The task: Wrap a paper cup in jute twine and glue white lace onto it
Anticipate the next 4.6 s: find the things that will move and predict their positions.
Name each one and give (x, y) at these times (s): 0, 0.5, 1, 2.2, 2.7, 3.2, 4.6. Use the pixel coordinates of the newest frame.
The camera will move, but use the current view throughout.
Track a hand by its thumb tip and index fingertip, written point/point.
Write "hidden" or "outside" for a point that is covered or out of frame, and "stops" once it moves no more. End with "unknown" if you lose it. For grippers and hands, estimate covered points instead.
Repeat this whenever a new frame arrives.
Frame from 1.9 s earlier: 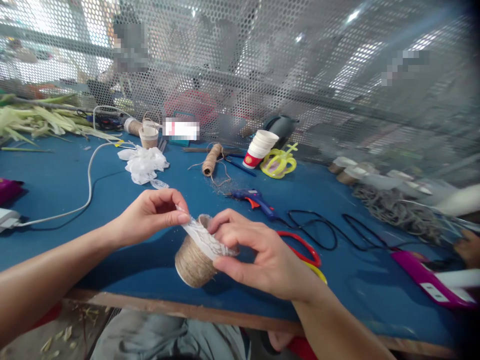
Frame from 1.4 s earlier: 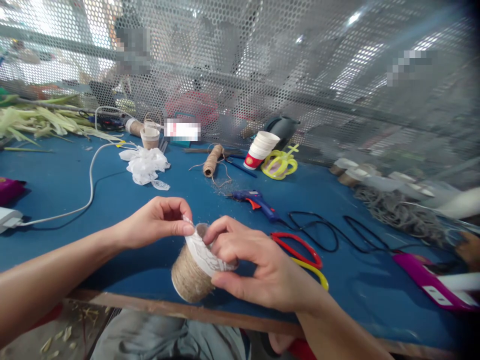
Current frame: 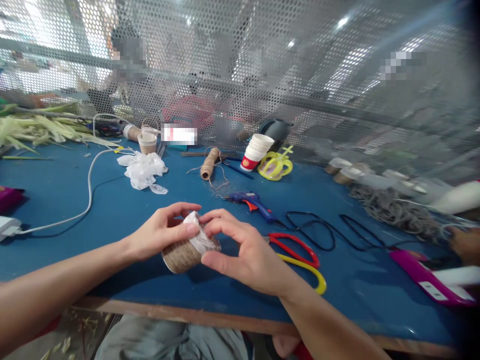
twine-wrapped paper cup with white lace trim: (186, 246) (190, 239) (188, 237) (190, 228) stops
left hand: (199, 226)/(201, 211) (198, 227)/(197, 206) (196, 229)/(191, 231) (206, 232)/(196, 205) (204, 233)/(194, 208) (201, 229)/(191, 213) (201, 216)/(195, 215)
right hand: (199, 253)/(205, 245) (199, 239)/(205, 246) (196, 245)/(201, 248) (203, 230)/(205, 237) (210, 228)/(200, 221) (208, 232)/(207, 235) (209, 214)/(205, 210)

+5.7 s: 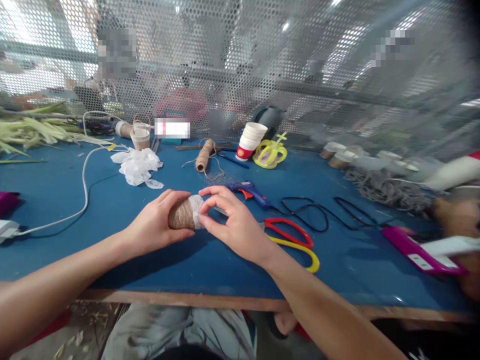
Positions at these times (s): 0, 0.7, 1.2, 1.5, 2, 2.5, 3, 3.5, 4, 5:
twine-wrapped paper cup with white lace trim: (186, 213) (183, 209) (183, 207) (184, 208) (185, 210) (184, 211) (183, 207) (180, 201) stops
blue hot glue gun: (247, 191) (247, 191) (247, 191) (247, 191) (247, 191) (246, 190) (245, 179) (244, 207) (240, 209) (246, 206)
left hand: (192, 229)/(191, 197) (191, 224)/(187, 194) (189, 223)/(186, 189) (190, 224)/(185, 190) (194, 218)/(187, 198) (193, 217)/(186, 197) (190, 213)/(184, 193) (189, 207)/(180, 189) stops
right hand: (202, 215)/(202, 215) (204, 217)/(204, 214) (203, 208)/(210, 219) (200, 211)/(209, 210) (199, 212)/(207, 208) (248, 184)/(249, 187) (240, 196)/(246, 199) (227, 218)/(235, 223) (224, 220)/(237, 229) (229, 217)/(241, 228)

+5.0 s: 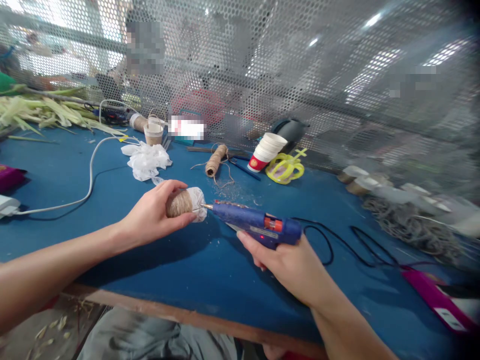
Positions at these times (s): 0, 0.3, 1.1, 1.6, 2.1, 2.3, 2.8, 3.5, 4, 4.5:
twine-wrapped paper cup with white lace trim: (186, 204) (186, 204) (187, 207) (188, 210) (188, 211) (188, 212) stops
left hand: (195, 213)/(187, 190) (194, 214)/(186, 190) (195, 217)/(188, 192) (196, 220)/(191, 195) (196, 221)/(192, 196) stops
right hand: (238, 232)/(250, 247) (240, 230)/(255, 247) (238, 232)/(249, 250) (239, 234)/(249, 251) (241, 236)/(246, 249) (238, 234)/(243, 246) (244, 232)/(249, 249) (234, 244)/(243, 255) (240, 233)/(243, 245) (243, 237)/(254, 251)

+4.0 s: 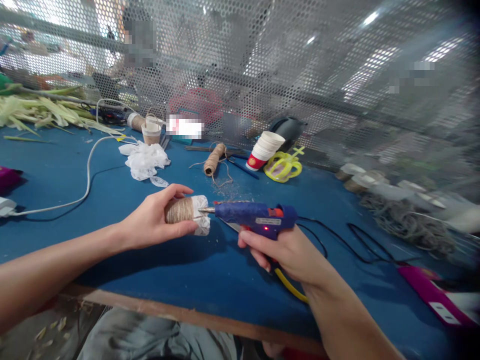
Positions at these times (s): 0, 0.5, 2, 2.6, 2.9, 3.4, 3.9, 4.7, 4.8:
twine-wrapped paper cup with white lace trim: (187, 213) (186, 213) (187, 213) (185, 211) (186, 211) (188, 215) (190, 220) (191, 225) (191, 225)
blue hot glue gun: (257, 218) (263, 220) (268, 206) (267, 195) (261, 200) (263, 207) stops
right hand: (238, 231)/(242, 243) (242, 234)/(252, 248) (251, 223)/(243, 225) (250, 196)/(258, 210) (252, 202)/(263, 214) (204, 231)/(198, 222) (205, 230)/(203, 226) (211, 225)/(212, 227) (212, 224)/(212, 227)

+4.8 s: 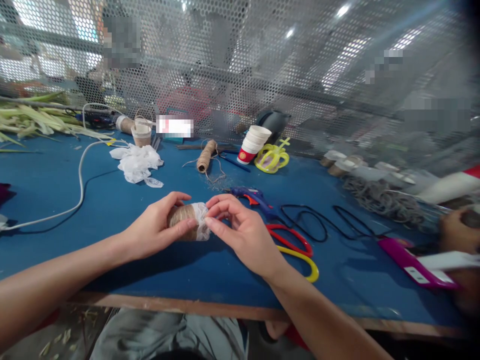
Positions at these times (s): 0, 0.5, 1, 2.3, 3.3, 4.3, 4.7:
twine-wrapped paper cup with white lace trim: (189, 221) (189, 221) (189, 218) (193, 219) (193, 218) (190, 213) (195, 201)
left hand: (195, 219)/(191, 201) (194, 223)/(192, 201) (194, 220)/(190, 199) (199, 232)/(193, 200) (198, 231)/(192, 200) (196, 213)/(193, 197) (205, 205)/(196, 189)
right hand: (208, 218)/(208, 220) (207, 214)/(211, 211) (205, 218)/(207, 205) (200, 217)/(200, 214) (213, 206)/(210, 204) (239, 187)/(235, 205) (224, 194)/(221, 196)

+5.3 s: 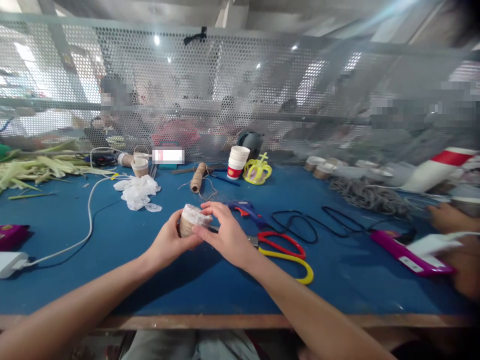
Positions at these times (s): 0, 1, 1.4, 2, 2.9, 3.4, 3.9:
twine-wrapped paper cup with white lace trim: (192, 223) (184, 221) stops
left hand: (206, 232)/(195, 214) (191, 212)/(190, 212) (188, 211)/(188, 210) (188, 210)/(191, 211) (189, 214)/(189, 211) (193, 221)/(186, 211) (193, 230)/(187, 209)
right hand: (195, 227)/(199, 216) (209, 217)/(209, 219) (206, 218)/(212, 235) (210, 212)/(207, 221) (208, 219)/(215, 236) (242, 196)/(240, 194) (243, 210)/(244, 208)

